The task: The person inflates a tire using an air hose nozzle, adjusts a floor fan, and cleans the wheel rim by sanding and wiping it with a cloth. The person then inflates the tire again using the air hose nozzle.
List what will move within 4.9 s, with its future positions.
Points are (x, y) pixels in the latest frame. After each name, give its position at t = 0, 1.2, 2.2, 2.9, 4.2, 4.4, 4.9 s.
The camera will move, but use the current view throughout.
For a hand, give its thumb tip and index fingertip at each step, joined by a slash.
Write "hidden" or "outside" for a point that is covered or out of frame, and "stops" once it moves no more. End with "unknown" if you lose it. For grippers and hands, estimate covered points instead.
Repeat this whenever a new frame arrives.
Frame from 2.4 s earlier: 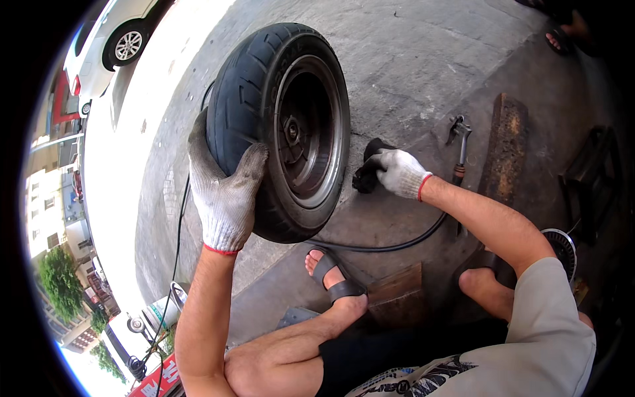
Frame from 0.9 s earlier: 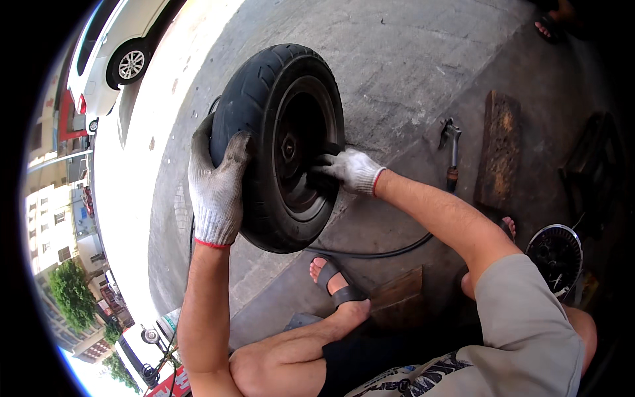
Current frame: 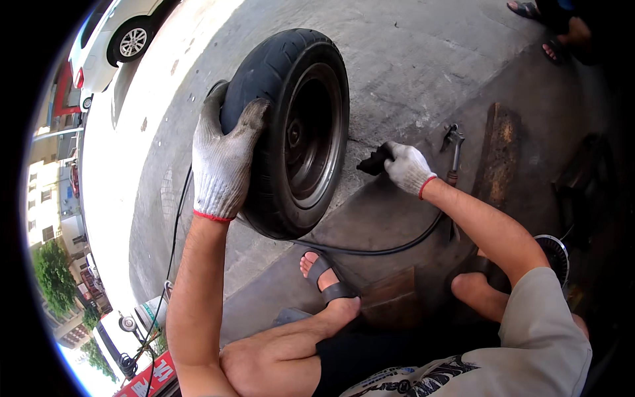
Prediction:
scooter wheel with black tire: (286, 134) (290, 131) (294, 128) (296, 128) (297, 125) (294, 132) (284, 143)
black cloth rag: (374, 161) (344, 117) (368, 269) stops
air hose with metal nozzle: (455, 148) (455, 148) (455, 148) (400, 176) (460, 180) (465, 161) (432, 138)
left hand: (262, 104)/(231, 89) (270, 98)/(236, 83) (268, 75)/(240, 74) (249, 58)/(218, 79) (247, 63)/(216, 81) (244, 73)/(215, 89) (237, 95)/(195, 99)
right hand: (384, 160)/(378, 154) (336, 151)/(321, 134) (386, 195)/(385, 189) (387, 179)/(381, 154) (451, 174)/(454, 171) (456, 153)/(454, 149) (420, 135)/(417, 139)

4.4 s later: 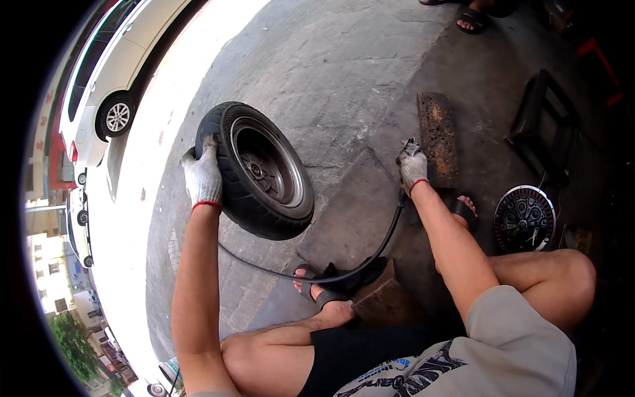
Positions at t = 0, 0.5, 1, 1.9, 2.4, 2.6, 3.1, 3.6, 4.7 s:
scooter wheel with black tire: (255, 170) (248, 178) (255, 158) (245, 173) (248, 167) (254, 162) (252, 165) (244, 166) (244, 163)
air hose with metal nozzle: (410, 155) (372, 145) (373, 193) (309, 181) (304, 166) (330, 159) (301, 157) (318, 171) (297, 154)
left hand: (209, 134)/(194, 150) (207, 150)/(181, 159) (232, 113)/(197, 117) (211, 139)/(180, 145) (217, 129)/(185, 135) (224, 123)/(191, 129) (221, 129)/(189, 133) (250, 186)/(194, 195) (215, 142)/(177, 147)
right hand: (401, 151)/(400, 148) (362, 146)/(363, 151) (363, 191)/(363, 195) (306, 186)/(308, 186) (302, 173)/(302, 171) (327, 168)/(330, 161) (294, 168)/(298, 159) (315, 178)/(318, 170) (291, 160)/(299, 158)

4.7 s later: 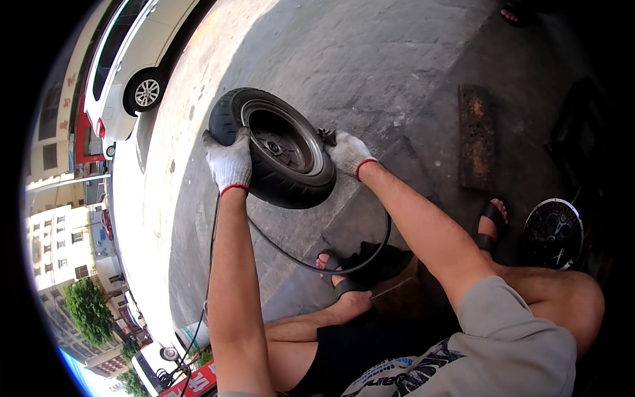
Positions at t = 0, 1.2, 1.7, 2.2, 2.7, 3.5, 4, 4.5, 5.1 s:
scooter wheel with black tire: (274, 148) (266, 156) (261, 153) (255, 158) (257, 148) (250, 153) stops
air hose with metal nozzle: (330, 140) (409, 139) stops
dark sandpaper sheet: (429, 209) (429, 209) (434, 212) (350, 146) (308, 152) (301, 156) (330, 130) (303, 152) (304, 153)
left hand: (243, 128)/(204, 132) (251, 134)/(212, 133) (241, 131)/(205, 128) (253, 136)/(214, 131) (254, 131)/(216, 121) (247, 138)/(212, 129) stops
right hand: (324, 145)/(332, 143) (402, 256)/(402, 251) (435, 211)/(438, 192) (355, 145)/(352, 136) (325, 162)/(316, 158) (321, 163)/(309, 162) (331, 124)/(335, 116) (321, 161)/(303, 159) (314, 150)/(308, 149)

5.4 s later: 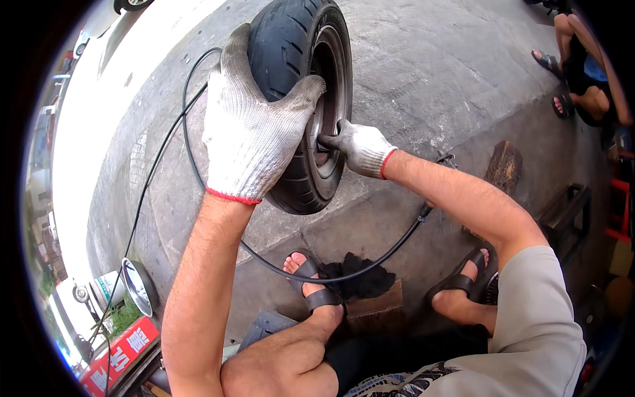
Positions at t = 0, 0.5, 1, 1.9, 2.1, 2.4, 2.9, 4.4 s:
scooter wheel with black tire: (301, 104) (309, 98) (305, 100) (306, 98) (305, 99) (304, 100) (302, 99) (311, 94)
dark sandpaper sheet: (326, 142) (339, 102) (321, 154) (330, 110) (334, 121) (325, 132) (320, 134) (337, 105)
left hand: (301, 80)/(245, 33) (309, 76)/(251, 27) (312, 80)/(248, 32) (303, 78)/(249, 31) (308, 77)/(253, 30) (312, 80)/(249, 32) (301, 82)/(246, 31) (315, 71)/(258, 28)
right hand: (332, 143)/(321, 132) (349, 102)/(338, 96) (331, 156)/(311, 145) (342, 119)/(326, 112) (347, 125)/(330, 119) (337, 136)/(323, 131) (331, 141)/(315, 132) (347, 109)/(334, 102)

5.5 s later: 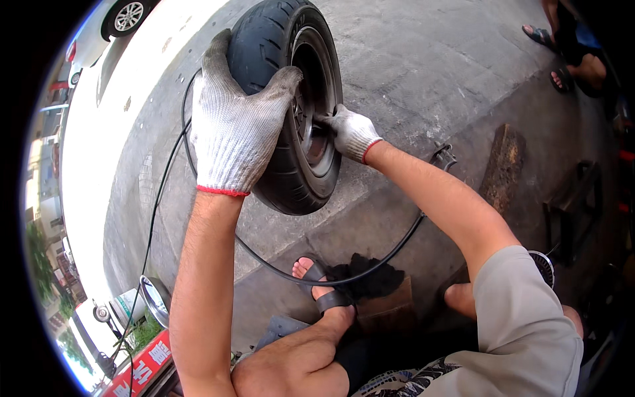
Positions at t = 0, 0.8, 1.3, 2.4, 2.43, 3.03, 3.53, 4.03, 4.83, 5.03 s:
scooter wheel with black tire: (286, 104) (276, 135) (291, 121) (286, 89) (285, 87) (290, 87) (295, 87) (297, 83) (293, 87) (292, 88)
black cloth rag: (367, 277) (367, 277) (352, 275) (310, 73) (310, 72) (375, 70) (323, 74) (325, 73) (327, 84) (352, 66)
dark sandpaper sheet: (320, 123) (402, 213) stops
left hand: (288, 75)/(225, 43) (258, 83)/(197, 55) (296, 69)/(230, 34) (285, 32)/(227, 21) (286, 31)/(229, 21) (295, 32)/(237, 14) (301, 36)/(241, 14) (307, 31)/(246, 11) (299, 35)/(241, 18) (297, 39)/(239, 20)
right hand: (331, 131)/(317, 120) (408, 258)/(401, 252) (355, 289)/(357, 285) (310, 101)/(300, 82) (312, 100)/(302, 83) (383, 74)/(376, 64) (334, 99)/(330, 98) (325, 103)/(312, 96) (338, 104)/(320, 97) (357, 70)/(350, 63)

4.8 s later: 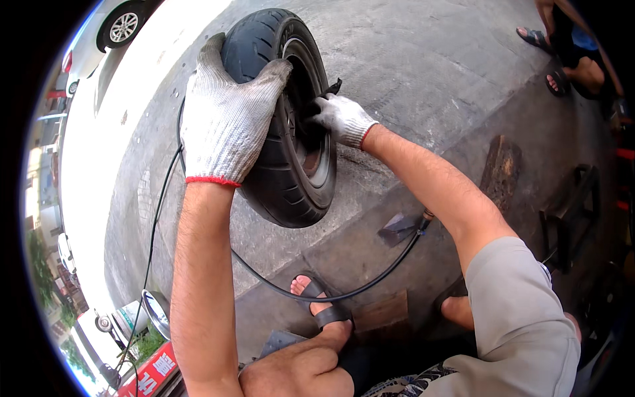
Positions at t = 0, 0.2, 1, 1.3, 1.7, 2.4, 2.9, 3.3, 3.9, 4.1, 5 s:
scooter wheel with black tire: (280, 117) (280, 118) (271, 124) (271, 123) (269, 124) (275, 122) (276, 121) (275, 123) (276, 121) (278, 123) (280, 130)
black cloth rag: (319, 101) (344, 82) (316, 104) (312, 105) (338, 103) (354, 106) (327, 166) (323, 104) (347, 203) (320, 251) (336, 258)
air hose with metal nozzle: (429, 213) (429, 213) (429, 213) (429, 213) (429, 213) (429, 213) (429, 213) (429, 213) (429, 213) (429, 213) (445, 209)
left hand: (282, 64)/(224, 44) (281, 68)/(222, 47) (262, 74)/(207, 58) (273, 72)/(214, 51) (266, 74)/(210, 55) (277, 73)/(216, 49) (274, 78)/(214, 56) (278, 76)/(217, 51) (269, 72)/(211, 54) (264, 70)/(207, 54) (228, 67)/(172, 82)
right hand: (331, 121)/(313, 115) (349, 86)/(342, 78) (330, 110)/(314, 101) (326, 131)/(315, 124) (352, 107)/(339, 94) (365, 113)/(357, 104) (339, 170)/(326, 165) (338, 111)/(329, 100) (352, 216)/(350, 202) (338, 258)/(334, 237) (397, 186)/(407, 156)

